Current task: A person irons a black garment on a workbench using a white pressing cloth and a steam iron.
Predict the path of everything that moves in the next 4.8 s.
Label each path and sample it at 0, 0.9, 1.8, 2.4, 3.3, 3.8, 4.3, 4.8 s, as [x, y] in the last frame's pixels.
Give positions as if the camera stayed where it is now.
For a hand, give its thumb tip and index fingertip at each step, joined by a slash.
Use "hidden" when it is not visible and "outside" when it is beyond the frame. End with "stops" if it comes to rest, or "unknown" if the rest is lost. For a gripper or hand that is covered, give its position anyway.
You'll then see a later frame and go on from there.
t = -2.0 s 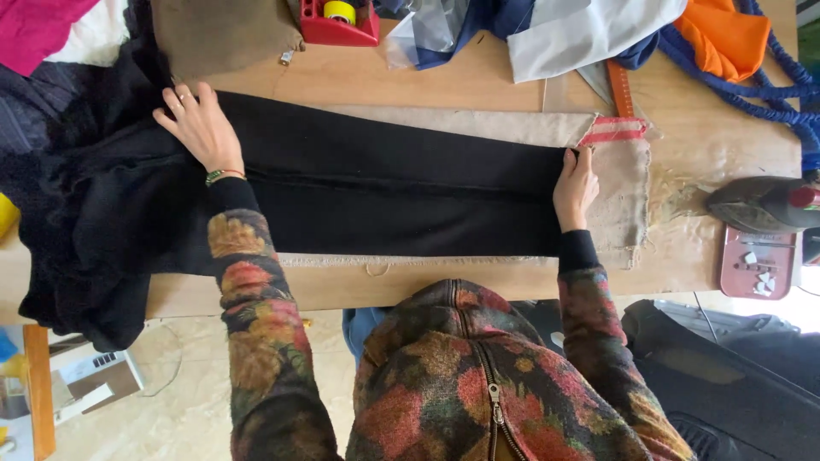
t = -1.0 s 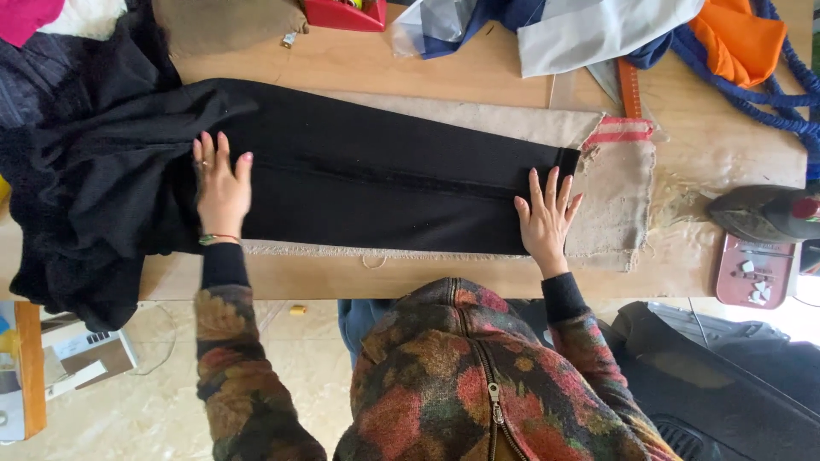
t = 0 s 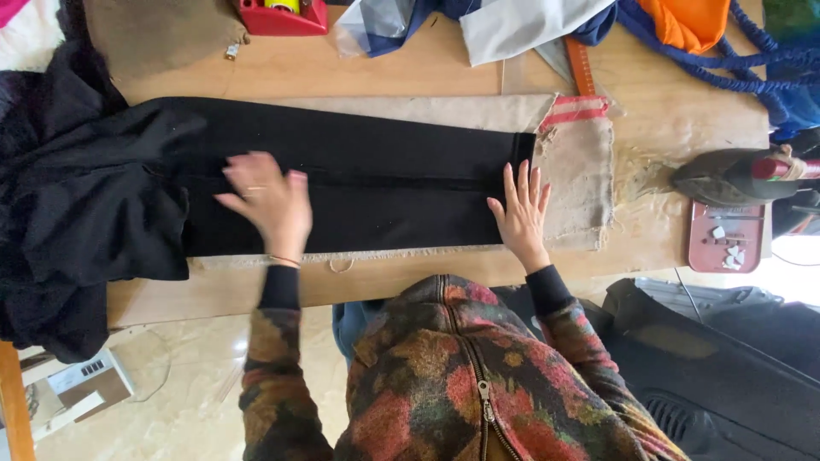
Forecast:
white pressing cloth: [532, 20] outside [526, 78] [452, 172] [452, 192] [510, 192] [575, 236] [423, 187]
left hand: [296, 171]/[261, 150] [485, 217]/[483, 181] unknown
right hand: [487, 200]/[508, 166] [523, 16]/[526, 10] [702, 51]/[709, 64] [547, 203]/[538, 197] [529, 124]/[530, 115] [616, 142]/[613, 135] [687, 84]/[713, 100] [458, 60]/[457, 38]

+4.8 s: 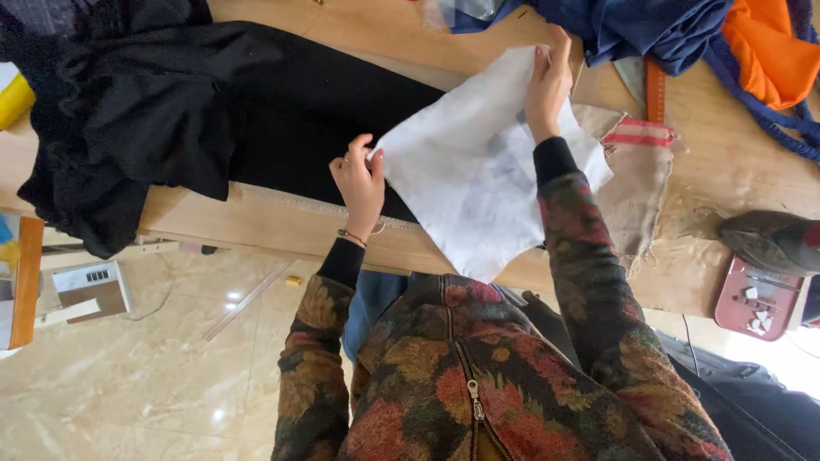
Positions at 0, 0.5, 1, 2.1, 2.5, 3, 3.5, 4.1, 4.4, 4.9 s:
white pressing cloth: [484, 160] [468, 149] [482, 153] [497, 170] [484, 166] [499, 169] [517, 171] [514, 179] stops
steam iron with red handle and blue hose: [782, 241] [782, 241] [782, 241] [782, 241] [782, 241] [782, 241] [782, 241] [789, 244] [773, 241] [588, 185]
left hand: [378, 150]/[373, 139] [457, 191]/[451, 168] [487, 250]/[487, 247] [476, 177]/[469, 140] [514, 259]/[513, 252] [534, 255]/[529, 256] [563, 194]/[578, 163] [587, 188]/[595, 147] [563, 263]/[576, 219] [483, 203]/[474, 167]
right hand: [545, 50]/[551, 27] [574, 133]/[594, 122] [601, 168]/[606, 175] [559, 167]/[585, 138] [589, 182]/[600, 186] [602, 193]/[613, 195] [559, 187]/[579, 157] [807, 250]/outside [787, 242]/[795, 225] [571, 174]/[603, 154]

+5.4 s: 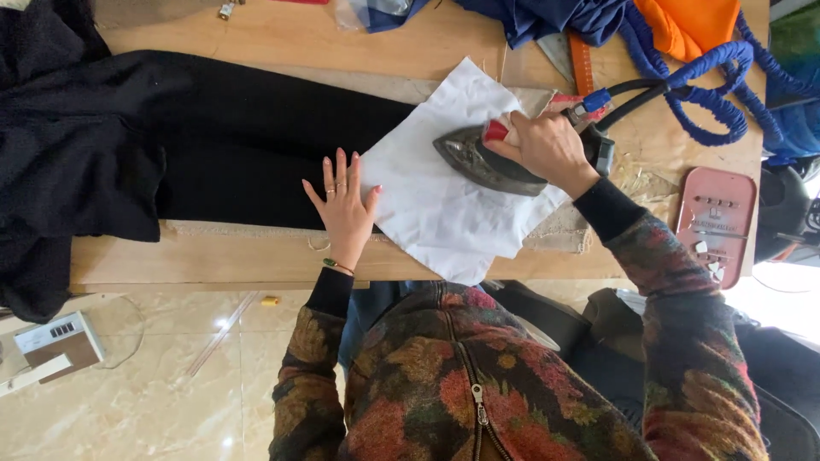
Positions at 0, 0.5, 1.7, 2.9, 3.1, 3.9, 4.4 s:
steam iron with red handle and blue hose: [502, 156] [511, 221] [406, 180] [405, 176] [411, 177] [412, 171] [415, 178]
left hand: [380, 186]/[356, 155] [376, 185]/[350, 154] [249, 145]/[206, 125] stops
right hand: [489, 146]/[517, 127] [501, 229]/[527, 208] [395, 178]/[423, 154] [402, 177]/[432, 156] [410, 184]/[439, 160] [400, 172]/[433, 147] [402, 186]/[433, 156]

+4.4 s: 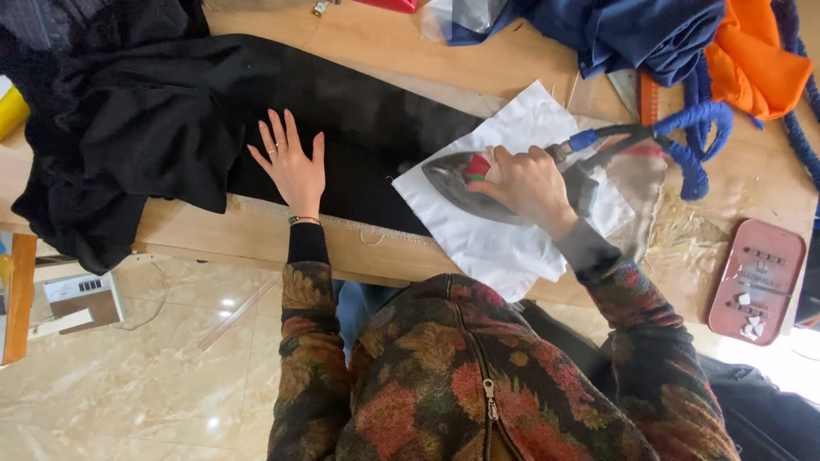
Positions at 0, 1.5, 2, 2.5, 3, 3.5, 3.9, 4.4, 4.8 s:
white pressing cloth: [512, 195] [512, 195] [512, 195] [512, 195] [423, 163] [343, 154] stops
steam iron with red handle and blue hose: [487, 183] [379, 156] [492, 201] [479, 201] [467, 192] [351, 158] [295, 131] [298, 137] [289, 128]
left hand: [322, 130]/[287, 110] [263, 153]/[255, 138] [267, 151]/[254, 137] [386, 180]/[373, 174] [310, 143]/[310, 146] [277, 166]/[270, 161] [264, 163]/[259, 157] stops
right hand: [469, 190]/[502, 166] [361, 145]/[379, 116] [484, 197]/[515, 179] [474, 201]/[505, 185] [458, 189]/[493, 170] [333, 150]/[358, 120] [263, 119]/[288, 81] [265, 125]/[296, 97] [251, 106]/[283, 76]

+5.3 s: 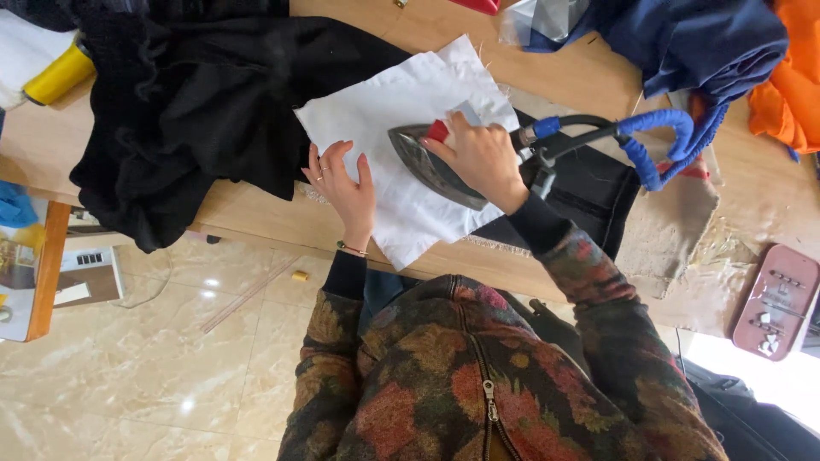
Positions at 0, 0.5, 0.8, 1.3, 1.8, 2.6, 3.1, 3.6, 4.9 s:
white pressing cloth: [410, 149] [410, 149] [410, 149] [410, 149] [410, 149] [410, 149] [410, 149] [410, 149] [568, 168]
steam iron with red handle and blue hose: [442, 160] [447, 161] [447, 151] [450, 149] [451, 148] [457, 162] [591, 255] [804, 298] outside
left hand: [361, 156]/[351, 145] [362, 156]/[355, 145] [372, 162]/[367, 154] [376, 161]/[373, 155] [379, 159]/[374, 152] [390, 160]/[385, 153] [464, 193]/[461, 169] [507, 192]/[491, 165] [560, 239]/[562, 226]
right hand: [424, 143]/[453, 119] [431, 146]/[463, 120] [427, 134]/[459, 109] [427, 135]/[462, 109] [431, 139]/[464, 113] [444, 161]/[464, 134] [590, 249]/[592, 226] outside [608, 146]/[597, 140]

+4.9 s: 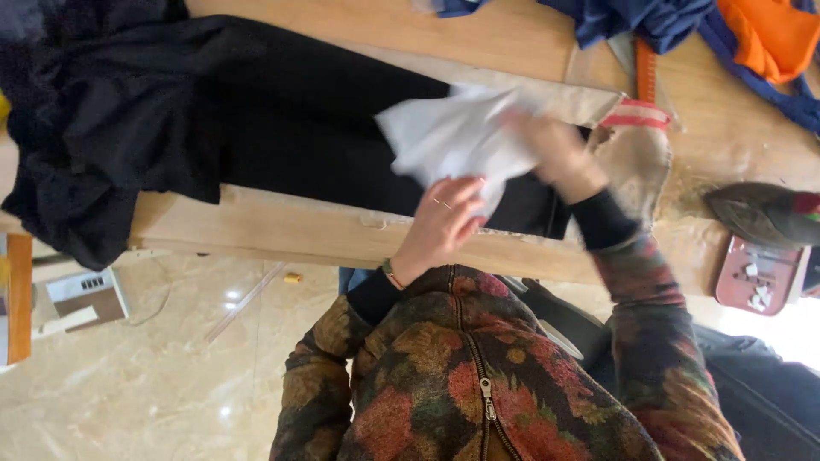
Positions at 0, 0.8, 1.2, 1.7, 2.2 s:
black trousers: [263, 113] [276, 115] [280, 114] [274, 120] [256, 116]
white pressing cloth: [459, 138] [703, 51] stops
left hand: [484, 215]/[484, 201] [466, 200]/[466, 168] [542, 223]/[558, 167] [451, 132]/[456, 124] [380, 132]/[381, 117]
right hand: [531, 110]/[522, 104] [568, 209]/[576, 201] [553, 210]/[560, 205] [538, 180]/[561, 172] [511, 126]/[511, 96]

